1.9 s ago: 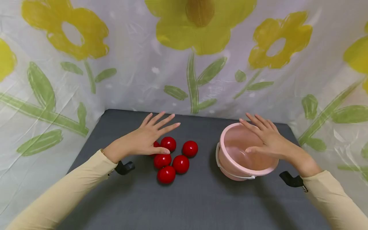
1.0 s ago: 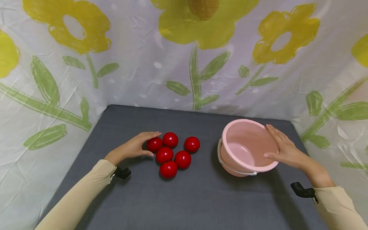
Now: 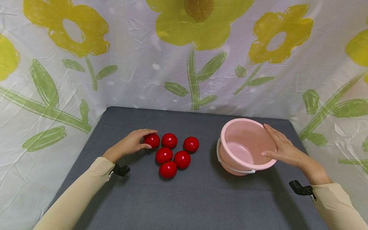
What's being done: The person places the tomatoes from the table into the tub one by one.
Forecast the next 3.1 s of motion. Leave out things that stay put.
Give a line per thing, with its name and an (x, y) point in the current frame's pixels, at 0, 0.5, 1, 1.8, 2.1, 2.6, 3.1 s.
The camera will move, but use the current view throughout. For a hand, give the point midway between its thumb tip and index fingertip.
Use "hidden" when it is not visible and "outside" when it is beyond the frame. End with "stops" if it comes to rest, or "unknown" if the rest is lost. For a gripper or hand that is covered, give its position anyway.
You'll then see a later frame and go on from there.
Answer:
red tomato: (152, 141) (153, 135) (158, 125) (175, 117) (184, 117) (194, 113) (208, 110)
left hand: (151, 140) (153, 134) (157, 124) (175, 117) (183, 116) (193, 112) (208, 110)

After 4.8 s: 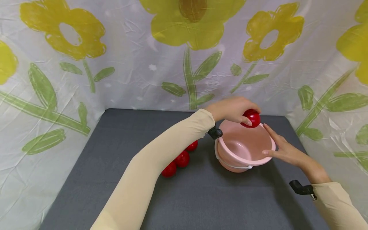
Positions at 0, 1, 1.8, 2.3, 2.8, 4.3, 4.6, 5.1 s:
red tomato: (251, 118) (242, 146) stops
red tomato: (171, 142) (171, 142) (171, 142) (171, 142) (171, 142) (170, 140) (169, 139) (172, 131)
left hand: (252, 119) (257, 133) (231, 119) (204, 119) (181, 127) (169, 139) (168, 137) (172, 130)

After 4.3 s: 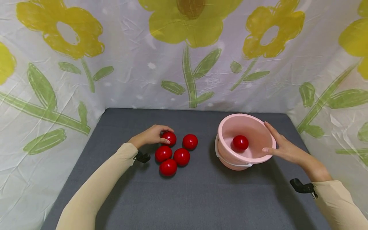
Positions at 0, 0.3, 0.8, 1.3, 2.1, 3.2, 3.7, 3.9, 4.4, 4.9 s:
red tomato: (169, 139) (169, 138) (171, 130) (177, 123) (191, 117) (211, 114) (226, 113) (232, 115) (240, 119) (250, 125)
left hand: (169, 137) (168, 136) (172, 128) (177, 121) (192, 115) (212, 112) (227, 112) (233, 114) (241, 119) (251, 125)

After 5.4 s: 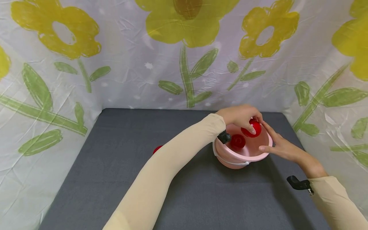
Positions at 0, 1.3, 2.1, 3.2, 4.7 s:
red tomato: (252, 128) (229, 146) stops
red tomato: (188, 142) (188, 142) (188, 142) (188, 141) (189, 133)
left hand: (254, 129) (226, 115) (200, 119) (187, 137) (189, 131)

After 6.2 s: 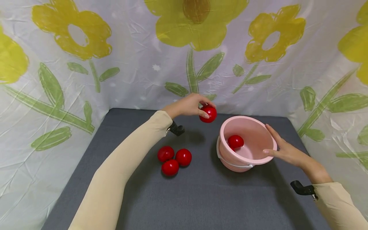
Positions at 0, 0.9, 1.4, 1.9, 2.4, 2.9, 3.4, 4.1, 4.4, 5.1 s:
red tomato: (208, 114) (231, 114) (242, 117) (250, 122) (255, 127) (247, 151) stops
left hand: (209, 112) (232, 112) (243, 116) (251, 121) (257, 127) (262, 131) (253, 126) (195, 135) (178, 142) (167, 152)

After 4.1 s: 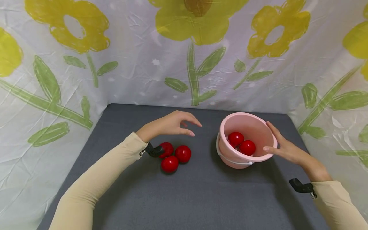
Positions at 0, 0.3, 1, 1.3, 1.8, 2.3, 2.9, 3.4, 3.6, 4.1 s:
red tomato: (166, 150) (166, 150) (166, 150) (166, 149) (165, 146) (168, 132) (181, 123) (195, 120) (201, 120) (217, 118)
left hand: (195, 131) (178, 138) (167, 148) (167, 150) (167, 146) (172, 133) (183, 125) (196, 122) (202, 122) (219, 121)

